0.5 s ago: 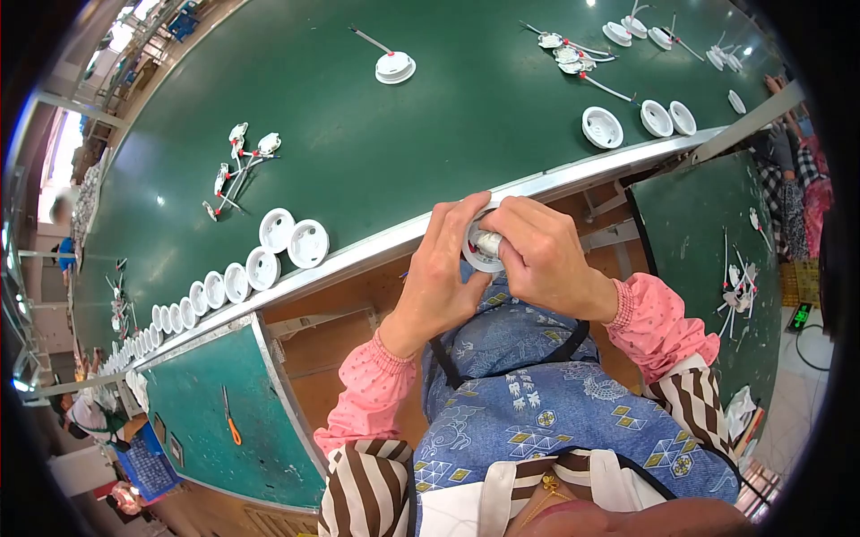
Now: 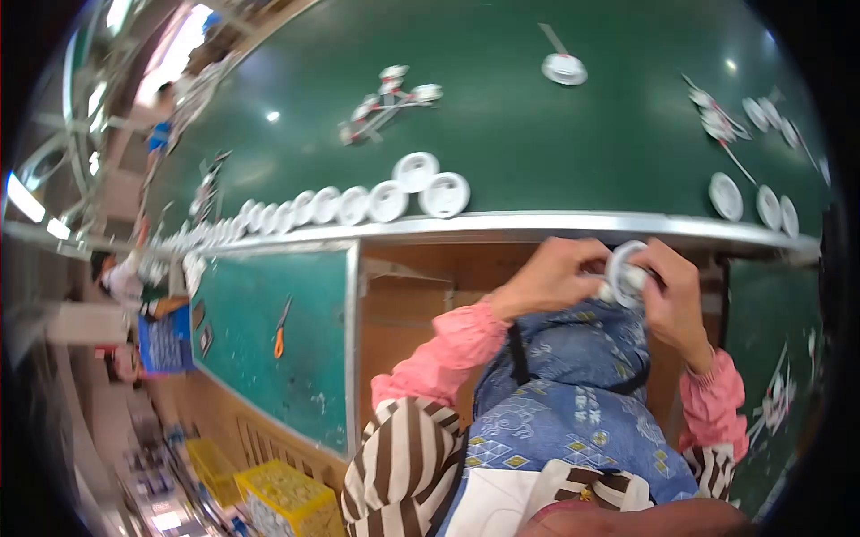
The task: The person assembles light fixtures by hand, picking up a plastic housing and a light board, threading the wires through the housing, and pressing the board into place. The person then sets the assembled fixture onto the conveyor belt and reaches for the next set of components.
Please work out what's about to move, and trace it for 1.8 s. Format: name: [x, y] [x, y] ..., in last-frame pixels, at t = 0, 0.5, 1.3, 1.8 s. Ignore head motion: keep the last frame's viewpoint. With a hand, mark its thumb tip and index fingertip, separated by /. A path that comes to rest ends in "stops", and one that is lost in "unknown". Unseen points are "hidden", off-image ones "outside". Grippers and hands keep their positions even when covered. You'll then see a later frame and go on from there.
white round light housing with wired board: [625, 274] [614, 301] [618, 301] [602, 291]
left hand: [599, 285]/[614, 263] [593, 312]/[606, 307] [582, 311]/[596, 311] [565, 295]/[583, 269]
right hand: [648, 278]/[637, 267] [609, 320]/[599, 271] [600, 334]/[603, 287] [586, 315]/[587, 254]

